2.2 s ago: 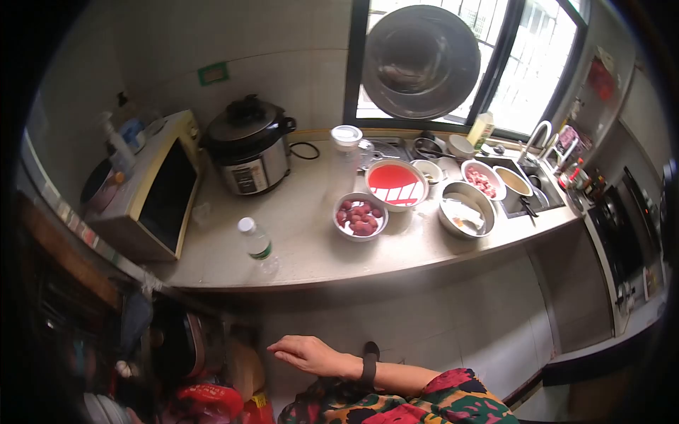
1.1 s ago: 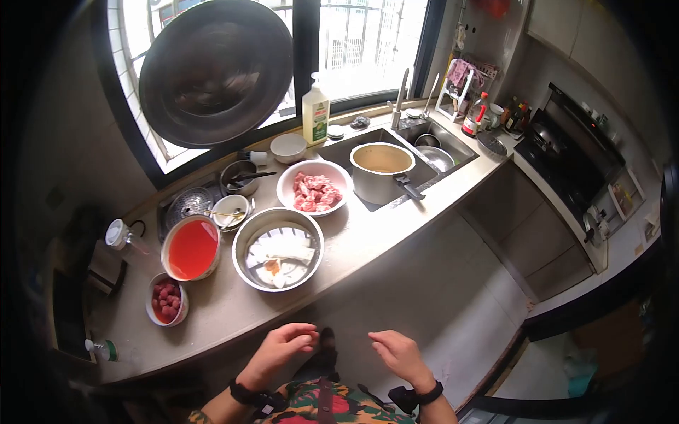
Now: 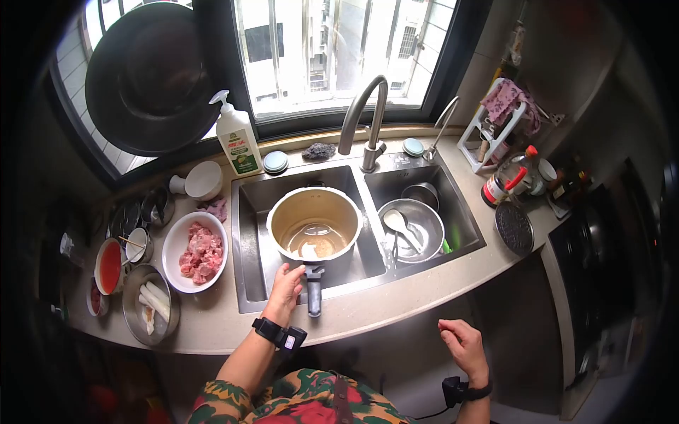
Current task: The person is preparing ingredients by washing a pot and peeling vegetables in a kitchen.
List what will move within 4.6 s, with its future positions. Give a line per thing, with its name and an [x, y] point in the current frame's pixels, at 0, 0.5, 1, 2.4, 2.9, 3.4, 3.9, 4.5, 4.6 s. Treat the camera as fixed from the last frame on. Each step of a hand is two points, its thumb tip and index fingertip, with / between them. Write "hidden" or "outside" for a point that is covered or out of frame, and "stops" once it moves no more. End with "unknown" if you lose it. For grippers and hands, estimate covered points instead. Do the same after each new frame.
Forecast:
metal pressure cooker pot with black handle: [314, 228] [313, 224] [371, 195] [412, 183] [411, 183] stops
left hand: [304, 262]/[289, 260] [304, 252]/[305, 247] [348, 244]/[334, 233] [397, 210]/[363, 198] [396, 211]/[361, 202] stops
right hand: [445, 329]/[443, 321] [465, 235]/[461, 228] [440, 166]/[439, 156] [424, 159]/[422, 159] [425, 159]/[423, 159] [424, 159]/[423, 159] [423, 158]/[421, 159] stops

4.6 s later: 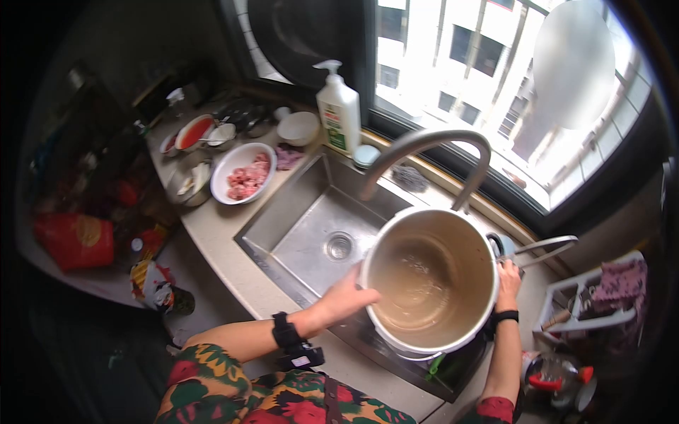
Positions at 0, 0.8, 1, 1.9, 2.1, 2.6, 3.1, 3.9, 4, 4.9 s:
metal pressure cooker pot with black handle: [431, 281] [414, 273] [388, 278] [342, 293] [363, 308] [430, 289] [436, 288] [435, 286] [435, 285] [431, 281]
left hand: [378, 291]/[375, 259] [355, 284]/[363, 269] [324, 284]/[337, 281] [271, 283]/[279, 294] [292, 301]/[309, 299] [377, 294]/[381, 275] [384, 298]/[380, 262] [391, 314]/[374, 269] [379, 329]/[372, 279] [355, 339]/[368, 304]
right hand: [500, 266]/[497, 262] [502, 288]/[515, 276] [488, 311]/[495, 302] [480, 318]/[488, 307] [495, 301]/[513, 287] [504, 279]/[506, 263] [507, 285]/[503, 279] [483, 314]/[506, 290] [483, 311]/[505, 286] [472, 320]/[487, 301]

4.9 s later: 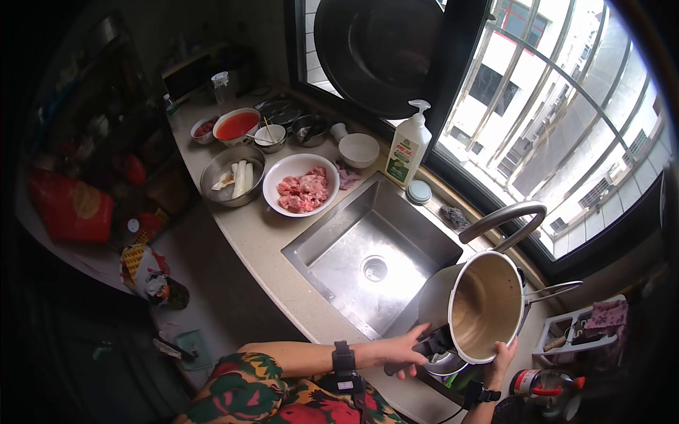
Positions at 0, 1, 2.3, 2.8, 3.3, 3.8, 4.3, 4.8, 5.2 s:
metal pressure cooker pot with black handle: [477, 307] [481, 309] [484, 310] [486, 313] [488, 314] [497, 314] [490, 316] [482, 316] [477, 313]
left hand: [429, 355]/[429, 325] [444, 345]/[437, 309] [449, 349]/[440, 314] [450, 350]/[443, 315] [449, 352]/[442, 317] [446, 349]/[439, 313] [444, 350]/[439, 315] [446, 349]/[442, 313] [447, 347]/[444, 311]
right hand: [499, 340]/[509, 325] [498, 340]/[504, 328] [496, 342]/[502, 329] [494, 343]/[500, 330] [493, 344]/[499, 332] [495, 342]/[500, 331] [492, 346]/[498, 335] stops

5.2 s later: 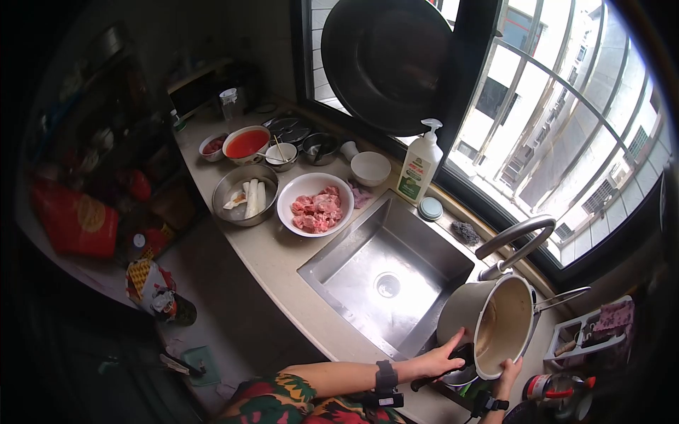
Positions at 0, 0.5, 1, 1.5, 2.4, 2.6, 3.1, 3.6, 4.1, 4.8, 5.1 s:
metal pressure cooker pot with black handle: [492, 324] [489, 323] [492, 320] [502, 325] [490, 340] [489, 338] [474, 329] stops
left hand: [463, 358]/[459, 324] [463, 358]/[460, 323] [461, 356]/[458, 322] [459, 354]/[457, 319] [448, 364]/[449, 336] [447, 362]/[449, 333] [378, 338]/[382, 323] [246, 276]/[249, 272] [166, 251]/[168, 249] [106, 201]/[105, 201] [90, 161]/[86, 160]
right hand: [506, 358]/[512, 347] [508, 359]/[513, 351] [507, 358]/[513, 348] [507, 355]/[511, 348] [499, 366]/[506, 356] [501, 365]/[509, 355] [510, 365]/[521, 363] [347, 319]/[355, 309] [209, 254]/[211, 252] [156, 195]/[157, 195] [157, 171]/[158, 171]

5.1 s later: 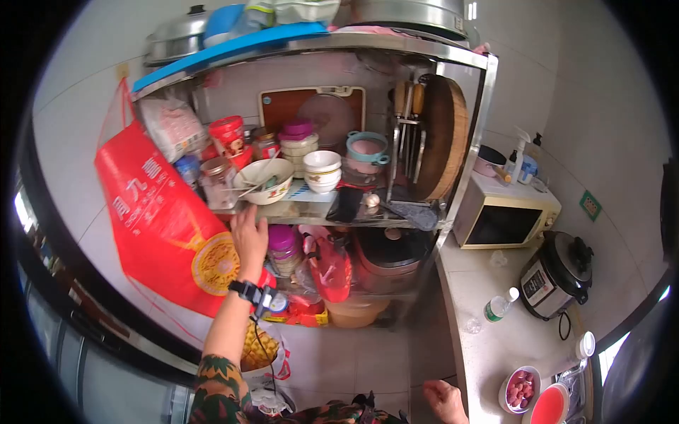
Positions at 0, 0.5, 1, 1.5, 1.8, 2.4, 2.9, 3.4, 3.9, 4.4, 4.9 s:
left hand: [268, 209]/[258, 197] [278, 179]/[276, 167] [420, 324]/[428, 307] outside outside outside unknown
right hand: [430, 386]/[430, 380] [441, 406]/[444, 402] outside/[477, 421] unknown

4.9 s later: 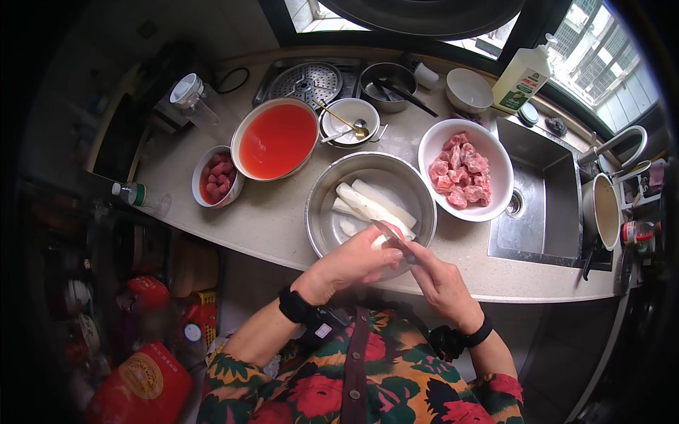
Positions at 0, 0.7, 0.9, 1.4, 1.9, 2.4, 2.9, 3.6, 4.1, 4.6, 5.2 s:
short white yam piece with brown skin patch: [384, 244] [373, 247] [373, 248] [363, 237] [366, 243] [367, 250] [368, 251] [364, 241] [370, 237] [375, 233] [385, 229]
left hand: [403, 246]/[404, 232] [391, 250]/[396, 238] [390, 256]/[395, 241] [381, 249]/[378, 220] [382, 251]/[379, 225] [383, 259]/[384, 231] [386, 255]/[383, 234] [344, 216]/[369, 216] [356, 215]/[375, 213] [359, 211]/[378, 208] [371, 204]/[389, 205]
right hand: [414, 265]/[411, 236] [406, 270]/[402, 242] [406, 273]/[399, 245] [423, 277]/[420, 246] [418, 275]/[414, 245] [415, 278]/[410, 247] [414, 281]/[407, 250] [419, 286]/[417, 252] [422, 283]/[420, 248] [407, 282]/[408, 248] [420, 277]/[417, 243]

